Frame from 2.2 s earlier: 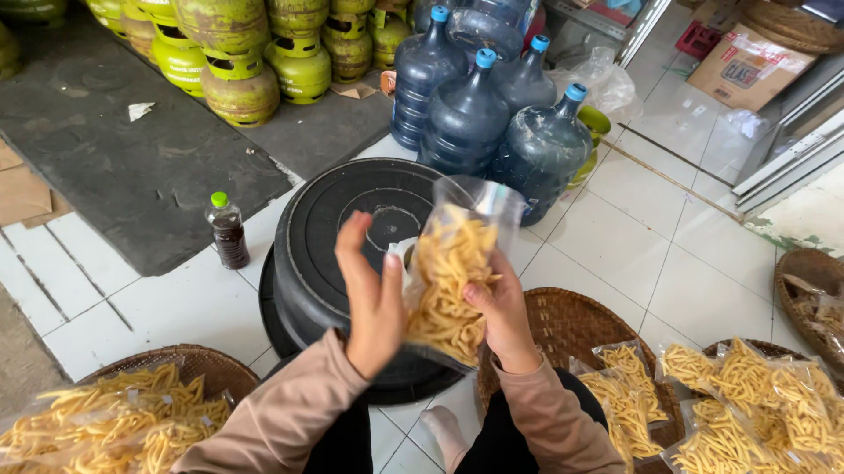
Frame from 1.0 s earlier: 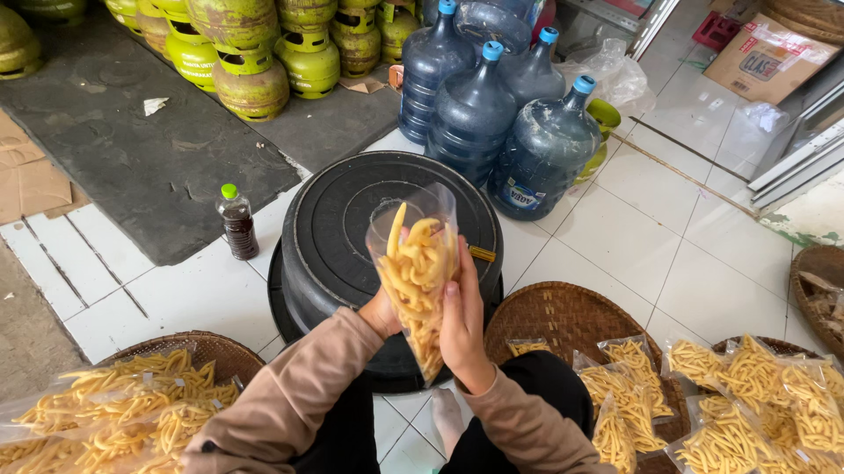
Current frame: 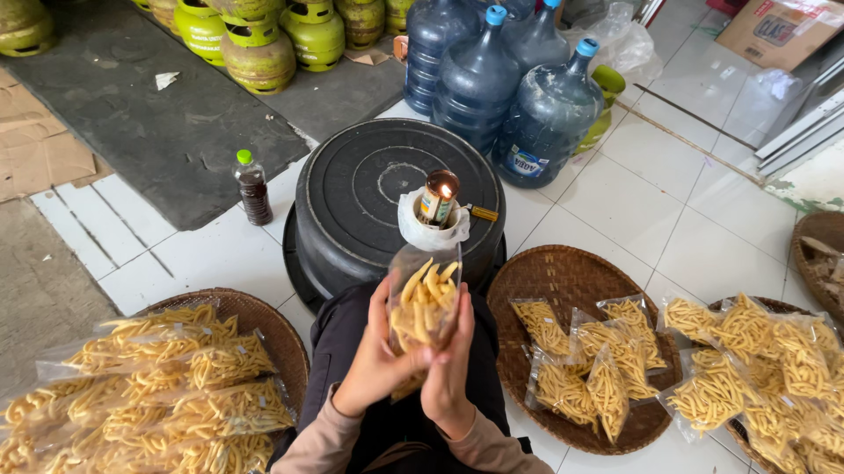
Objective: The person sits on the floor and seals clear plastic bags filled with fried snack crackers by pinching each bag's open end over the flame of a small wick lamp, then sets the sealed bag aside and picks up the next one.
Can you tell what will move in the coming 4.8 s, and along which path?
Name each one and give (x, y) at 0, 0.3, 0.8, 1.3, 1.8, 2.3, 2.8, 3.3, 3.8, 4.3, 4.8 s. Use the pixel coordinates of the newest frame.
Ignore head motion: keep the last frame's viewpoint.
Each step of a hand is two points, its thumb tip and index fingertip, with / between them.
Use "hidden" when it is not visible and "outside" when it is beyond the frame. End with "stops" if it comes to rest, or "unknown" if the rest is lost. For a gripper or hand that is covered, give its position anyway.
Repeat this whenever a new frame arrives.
clear plastic bag of yellow snack crackers: (422, 313) (424, 341) (424, 357) (428, 376) (419, 380) (424, 390) (420, 404) (434, 374) (440, 369) (443, 368) (436, 355)
left hand: (431, 354)/(398, 276) (409, 342)/(415, 293) (428, 334)/(413, 312) (426, 336)/(422, 323) (389, 323)/(402, 323) (395, 344)/(409, 347) (417, 365)/(420, 361) (389, 323)/(400, 323) (442, 331)/(440, 319) (430, 322)/(436, 323) (429, 330)/(423, 293)
right hand: (448, 355)/(473, 294) (483, 319)/(467, 277) (465, 312)/(443, 307) (447, 328)/(444, 320) (456, 324)/(453, 324) (451, 331)/(441, 325) (465, 351)/(448, 347) (481, 317)/(474, 308) (448, 329)/(449, 310) (476, 320)/(472, 322) (458, 321)/(460, 315)

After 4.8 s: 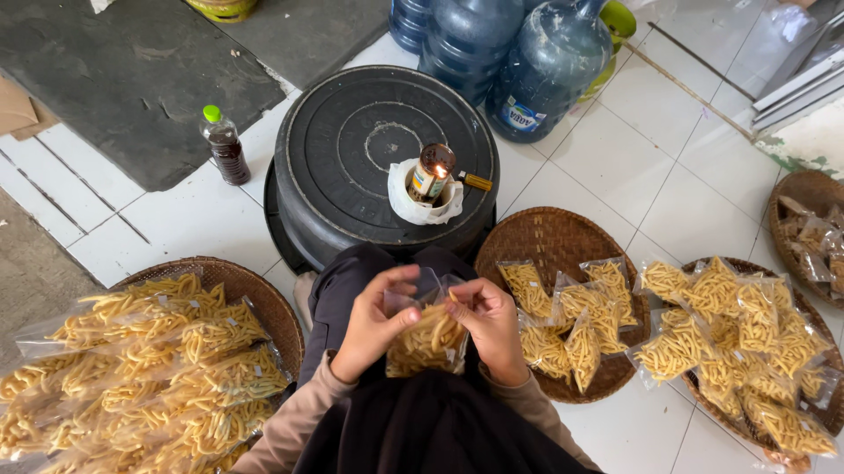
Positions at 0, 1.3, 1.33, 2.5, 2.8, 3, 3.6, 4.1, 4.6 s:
left hand: (421, 313)/(415, 274) (407, 307)/(412, 290) (405, 303)/(411, 290) (386, 291)/(394, 288) (387, 305)/(399, 285) (403, 316)/(410, 288) (392, 308)/(408, 297) (436, 308)/(443, 286) (445, 306)/(443, 301)
right hand: (449, 300)/(451, 292) (465, 290)/(450, 289) (466, 289)/(452, 288) (477, 293)/(466, 288) (468, 306)/(459, 285) (458, 313)/(455, 285) (455, 311)/(471, 308) (466, 309)/(475, 309) (459, 305)/(465, 300)

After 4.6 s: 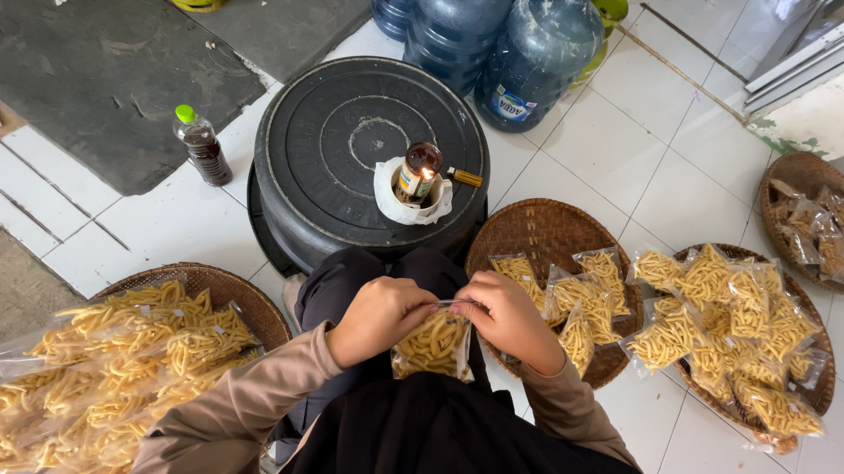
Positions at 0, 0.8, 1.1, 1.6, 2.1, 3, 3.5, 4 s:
clear plastic bag of yellow snack crackers: (433, 342) (438, 333) (439, 332) (432, 331) (427, 315) (439, 280) stops
left hand: (436, 309)/(434, 304) (410, 303)/(413, 301) (391, 290)/(396, 290) (432, 290)/(427, 290) (437, 263)/(430, 260) (425, 216)/(424, 219) (423, 207)/(420, 213) (420, 213)/(419, 220)
right hand: (451, 307)/(456, 302) (462, 298)/(466, 305) (463, 296)/(469, 301) (448, 282)/(446, 282) (437, 254)/(440, 254) (446, 213)/(441, 217) (437, 201)/(437, 207) (436, 209)/(436, 212)

